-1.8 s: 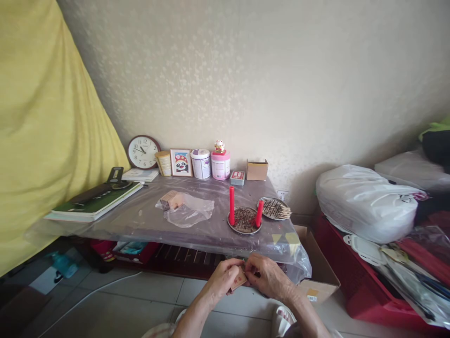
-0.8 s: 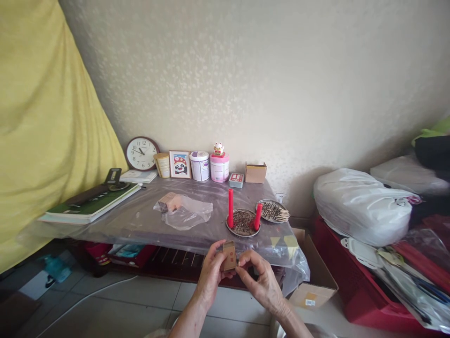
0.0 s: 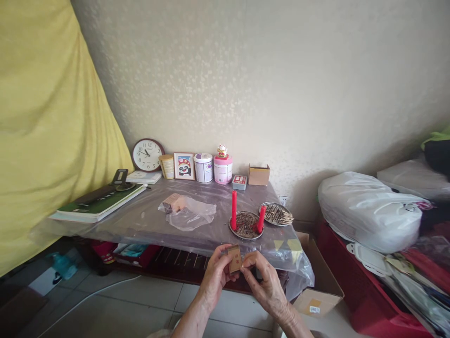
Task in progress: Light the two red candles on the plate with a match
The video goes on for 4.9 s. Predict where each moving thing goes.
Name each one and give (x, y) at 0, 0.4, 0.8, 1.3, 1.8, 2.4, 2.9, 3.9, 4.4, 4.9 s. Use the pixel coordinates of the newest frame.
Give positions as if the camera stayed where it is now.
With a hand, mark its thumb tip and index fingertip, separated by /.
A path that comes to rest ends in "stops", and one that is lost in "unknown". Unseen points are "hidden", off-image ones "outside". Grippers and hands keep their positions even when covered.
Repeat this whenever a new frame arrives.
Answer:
small brown matchbox: (234, 259) (236, 261) (237, 260) (242, 258) (243, 258) (241, 252) (242, 248) (239, 246) stops
wooden matchstick: (241, 266) (242, 265) (243, 263) (248, 255) (250, 254) (256, 244) (248, 243) (254, 237) (245, 241) (257, 232)
left hand: (233, 253)/(232, 248) (234, 252)/(233, 253) (234, 252)/(233, 252) (241, 258)/(244, 252) (243, 264)/(245, 252) (236, 254)/(241, 246) (236, 248)/(240, 245) (232, 245)/(236, 243) (233, 246)/(237, 244) (229, 245)/(234, 242)
right hand: (244, 267)/(244, 269) (245, 267)/(245, 269) (246, 264)/(246, 266) (251, 258)/(252, 259) (252, 256)/(255, 257) (263, 243)/(265, 241) (255, 249)/(252, 247) (262, 243)/(261, 243) (252, 248)/(248, 245) (264, 237)/(260, 235)

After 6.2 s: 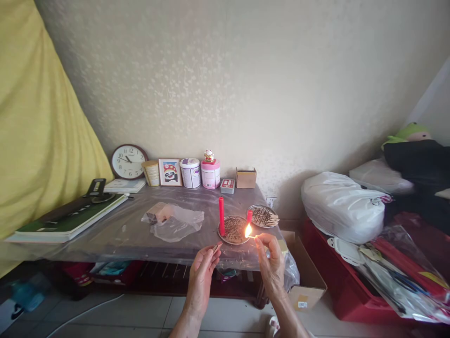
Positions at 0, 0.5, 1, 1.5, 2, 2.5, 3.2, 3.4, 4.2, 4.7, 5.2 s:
wooden matchstick: (252, 237) (249, 234) (246, 227) (240, 218) (231, 201) (228, 197) (228, 197) (228, 197) (228, 196) (236, 192) (270, 200)
right hand: (258, 241)/(257, 243) (257, 237)/(255, 239) (254, 230)/(254, 232) (247, 222)/(248, 223) (237, 203)/(238, 208) (234, 199)/(234, 202) (233, 198)/(233, 201) (232, 198)/(233, 201) (232, 198)/(233, 201) (244, 195)/(244, 200) (276, 206)/(278, 209)

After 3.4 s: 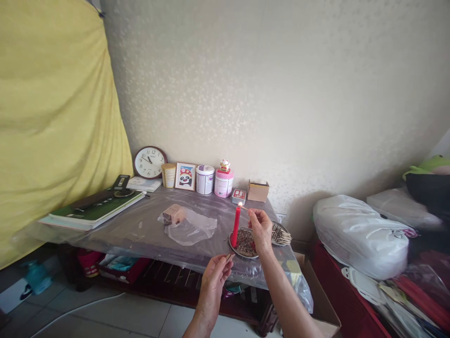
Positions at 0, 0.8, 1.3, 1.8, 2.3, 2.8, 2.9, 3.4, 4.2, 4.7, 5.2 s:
wooden matchstick: (245, 208) (246, 208) (256, 205) (288, 217) (291, 224) (283, 225) (281, 225) (273, 226) stops
right hand: (250, 210)/(249, 213) (250, 210)/(249, 213) (264, 209)/(263, 213) (295, 224)/(295, 227) (298, 230)/(297, 232) (289, 230)/(288, 234) (288, 230)/(287, 234) (280, 230)/(279, 233) (277, 229)/(275, 232) stops

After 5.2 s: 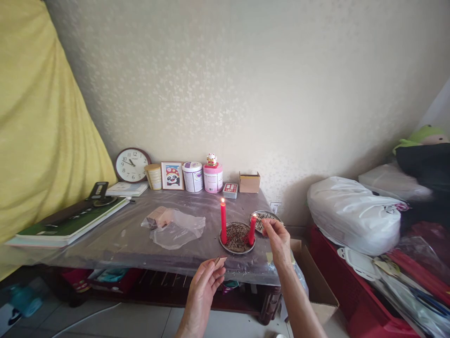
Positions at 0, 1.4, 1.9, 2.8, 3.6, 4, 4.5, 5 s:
small brown matchbox: (220, 263) (220, 264) (221, 262) (227, 272) (235, 282) (234, 282) stops
wooden matchstick: (259, 218) (281, 219) (272, 213) hidden hidden hidden hidden hidden
left hand: (213, 262)/(219, 260) (212, 263)/(218, 260) (212, 262)/(218, 260) (222, 270)/(224, 269) (233, 288)/(234, 278) (232, 288)/(233, 277) (232, 286)/(232, 276) (232, 286)/(230, 274)
right hand: (264, 220)/(263, 224) (285, 220)/(285, 224) (272, 214)/(271, 215) (253, 266)/(250, 270) (238, 285)/(237, 282) (236, 286)/(235, 280) stops

